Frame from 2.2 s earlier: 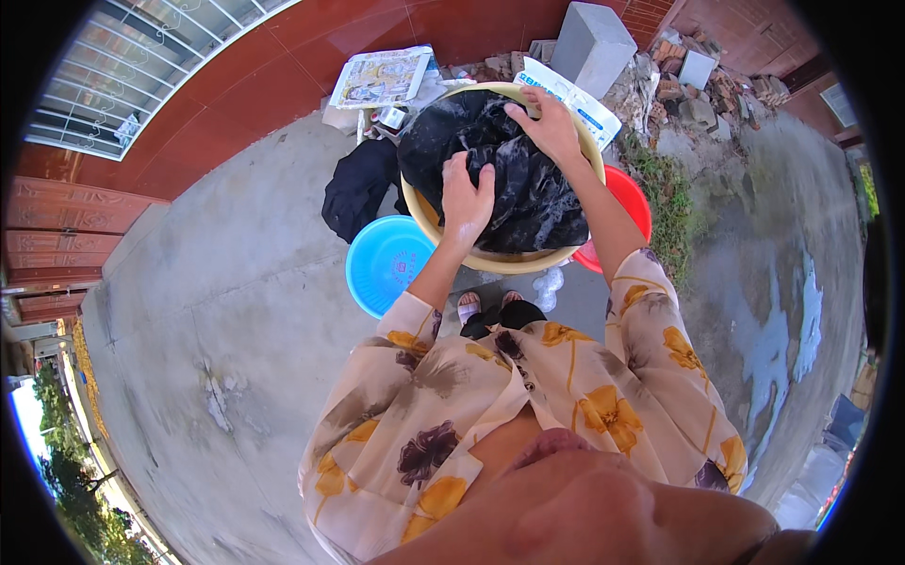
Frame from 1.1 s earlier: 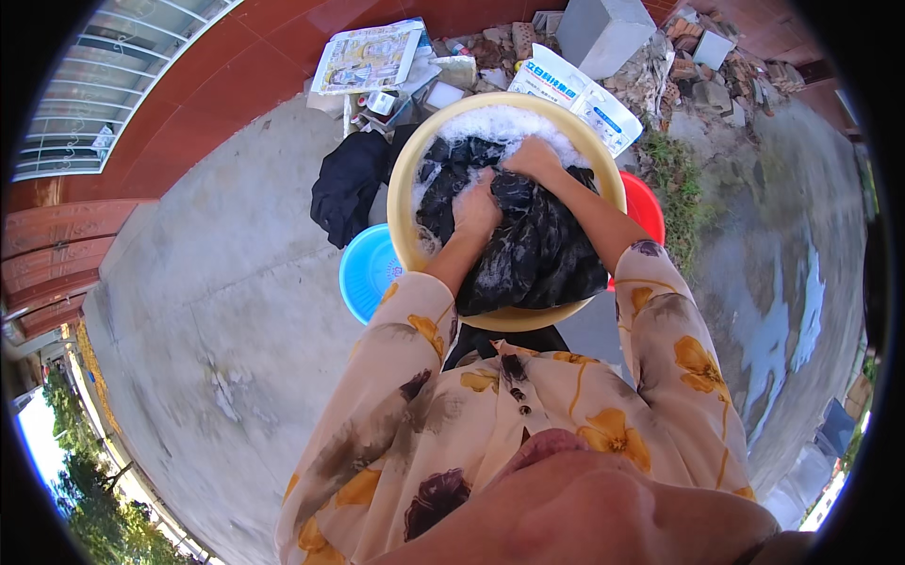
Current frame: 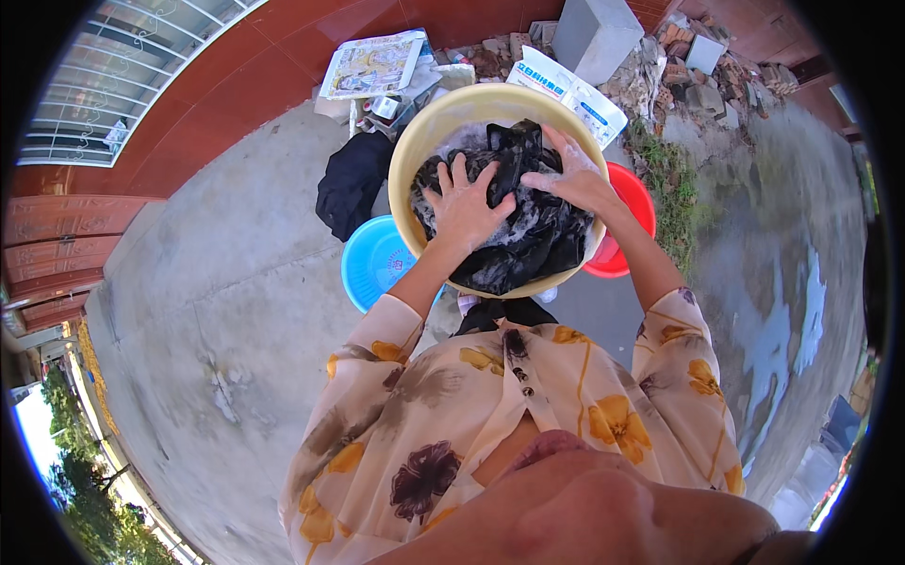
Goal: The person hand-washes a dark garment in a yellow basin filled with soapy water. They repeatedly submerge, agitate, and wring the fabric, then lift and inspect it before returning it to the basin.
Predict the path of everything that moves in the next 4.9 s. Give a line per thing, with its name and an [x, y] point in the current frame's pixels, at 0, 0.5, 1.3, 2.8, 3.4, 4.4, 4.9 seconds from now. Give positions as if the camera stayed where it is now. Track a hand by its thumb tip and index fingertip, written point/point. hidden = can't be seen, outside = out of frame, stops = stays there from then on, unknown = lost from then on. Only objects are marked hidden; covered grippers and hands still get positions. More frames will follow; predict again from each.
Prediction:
wet black garment: [512, 212] [520, 239] [503, 205] [504, 197] [507, 204] [509, 206] [501, 214]
left hand: [509, 200]/[490, 162] [502, 167]/[490, 158] [482, 90]/[483, 95] [460, 121]/[454, 115] [486, 205]/[468, 162] [483, 145]/[481, 141] [486, 195]/[469, 159]
right hand: [525, 183]/[545, 132] [521, 173]/[532, 176] [505, 169]/[510, 142] [535, 146]/[539, 118] [525, 184]/[547, 140] [538, 148]/[530, 126] [517, 198]/[518, 160]

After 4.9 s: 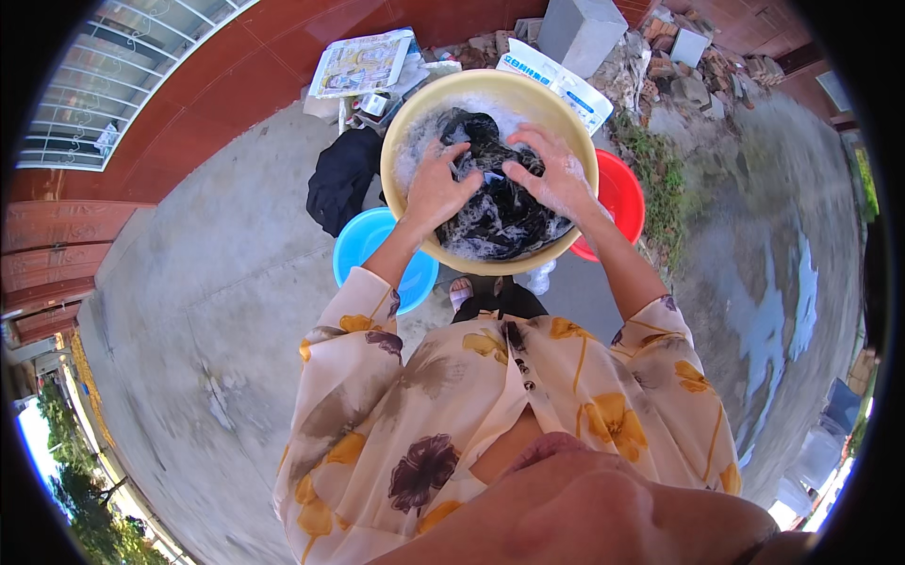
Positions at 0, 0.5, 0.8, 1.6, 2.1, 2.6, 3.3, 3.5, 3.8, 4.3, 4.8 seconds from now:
wet black garment: [492, 195] [509, 209] [511, 213] [487, 192] [509, 202] [513, 220] [505, 201] [497, 209] [492, 232] [501, 212] [492, 193]
left hand: [477, 176]/[459, 143] [488, 191]/[473, 179] [484, 176]/[473, 166] [459, 150]/[429, 111] [486, 168]/[460, 141] [468, 185]/[460, 173] [471, 162]/[454, 127] [460, 161]/[455, 129] [452, 162]/[447, 139] [447, 123]/[438, 110] [465, 179]/[445, 134]
right hand: [508, 177]/[508, 141] [508, 160]/[512, 151] [511, 164]/[515, 156] [492, 186]/[484, 161] [503, 156]/[520, 136] [514, 154]/[516, 140] [503, 171]/[511, 125] [490, 166]/[502, 130] [484, 163]/[491, 156] [501, 127]/[507, 126] [502, 178]/[510, 144]

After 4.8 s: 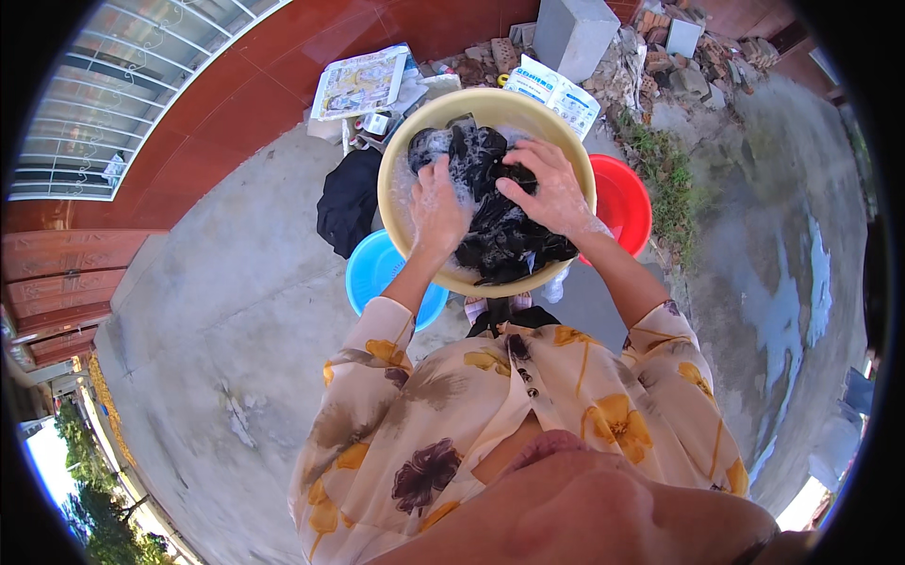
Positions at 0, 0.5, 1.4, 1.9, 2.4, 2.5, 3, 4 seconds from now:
wet black garment: [493, 210] [514, 238] [492, 202] [508, 215] [514, 226] [515, 219] [488, 210] [490, 189]
left hand: [467, 197]/[444, 154] [478, 199]/[476, 164] [465, 150]/[428, 129] [469, 220]/[473, 182] [474, 190]/[472, 171] [476, 173]/[471, 156] [475, 184]/[452, 160] [438, 135]/[441, 139]
right hand: [501, 196]/[508, 160] [510, 186]/[526, 153] [489, 201]/[491, 188] [491, 185]/[501, 142] [504, 169]/[515, 164] [506, 157]/[516, 151] [515, 210]/[502, 173] [524, 151]/[528, 144]

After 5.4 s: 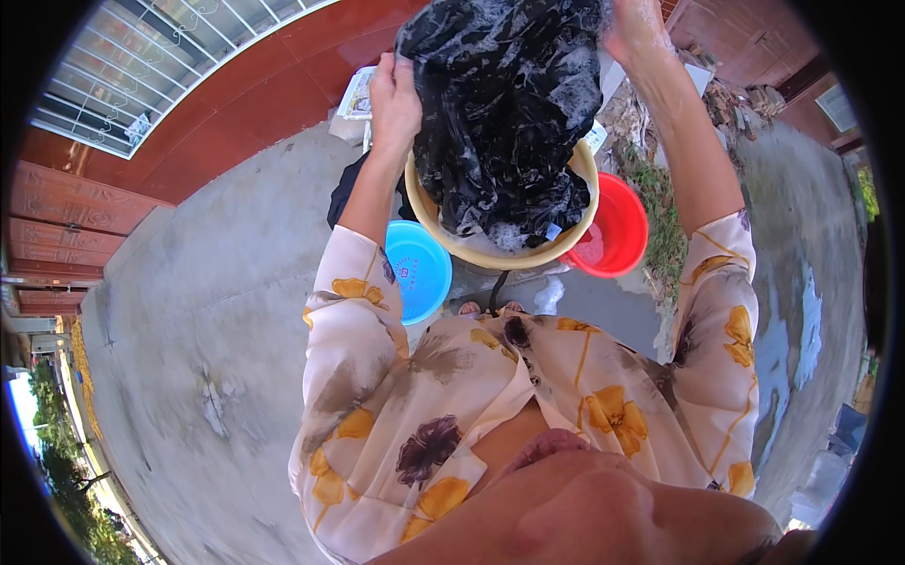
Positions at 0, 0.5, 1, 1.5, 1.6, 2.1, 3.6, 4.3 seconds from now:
wet black garment: [501, 113] [507, 171] [502, 147] [497, 170] [512, 174] [499, 178] [519, 172] [513, 170]
left hand: [408, 61]/[417, 64] [502, 132]/[478, 53] [476, 27]/[462, 6] [539, 219]/[543, 185] [515, 195]/[508, 163] [440, 133]/[444, 136] [492, 155]/[506, 152] [596, 210]/[584, 174]
right hand: outside [486, 97]/[506, 98] [543, 93]/[540, 77] [589, 167]/[570, 128] [594, 166]/[579, 125] [526, 118]/[528, 125] [503, 137]/[508, 154] [478, 180]/[482, 167]

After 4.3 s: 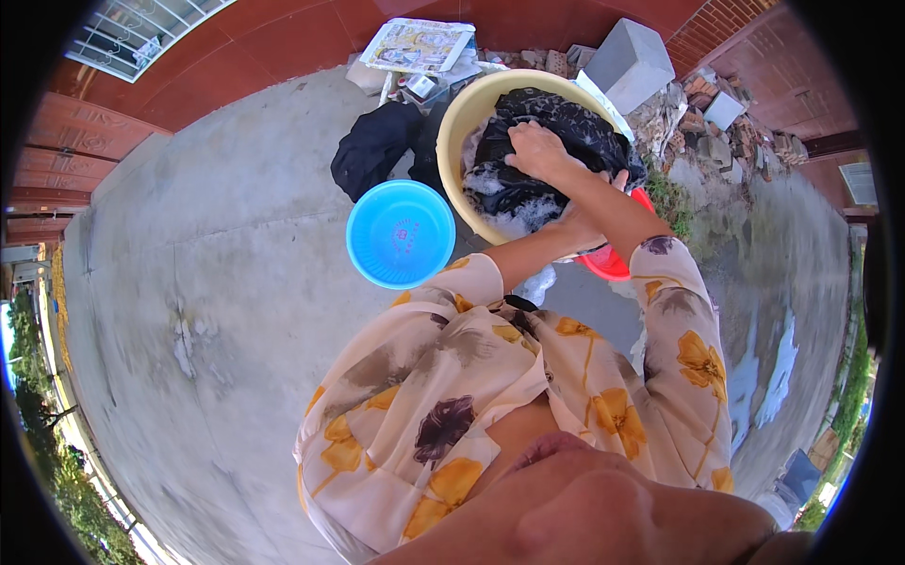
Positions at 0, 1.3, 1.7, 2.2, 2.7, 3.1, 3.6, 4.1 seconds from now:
wet black garment: [549, 155] [551, 150] [551, 158] [564, 154] [567, 157] [560, 152] [542, 158] [548, 154]
left hand: [624, 216]/[619, 178] [471, 112]/[487, 93] [480, 121]/[496, 107] [494, 134]/[502, 140] [498, 129]/[512, 142] [499, 135]/[514, 138] [458, 134]/[466, 131] [488, 98]/[490, 101]
right hand: [510, 156]/[516, 144] [607, 93]/[608, 97] [546, 141]/[542, 110] [501, 132]/[508, 144] [519, 127]/[520, 138] [513, 137]/[510, 141] [542, 180]/[537, 162] [607, 102]/[608, 104]

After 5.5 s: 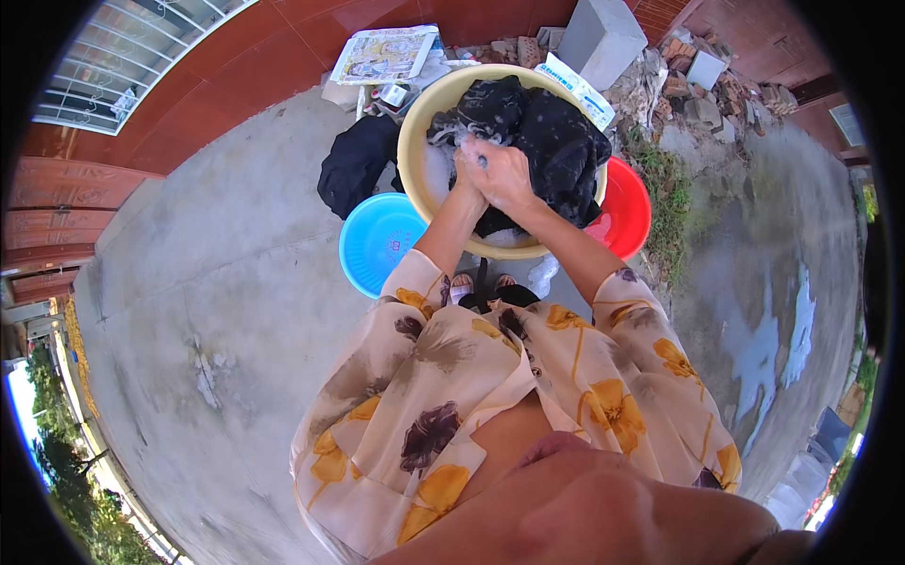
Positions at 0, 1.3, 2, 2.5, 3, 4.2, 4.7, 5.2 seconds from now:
wet black garment: [532, 151] [530, 156] [533, 155] [517, 165] [530, 161] [531, 166] [541, 152] [535, 152]
left hand: [469, 137]/[487, 135] [504, 150]/[498, 139] [497, 127]/[509, 127] [573, 140]/[558, 141] [492, 121]/[517, 130] [509, 168]/[481, 151] [493, 149]/[492, 118] [470, 120]/[474, 121]
right hand: [478, 136]/[480, 134] [563, 90]/[561, 85] [505, 123]/[507, 129] [553, 90]/[548, 86] [511, 155]/[516, 149] [563, 129]/[565, 90] [573, 100]/[568, 80] [484, 129]/[491, 127]

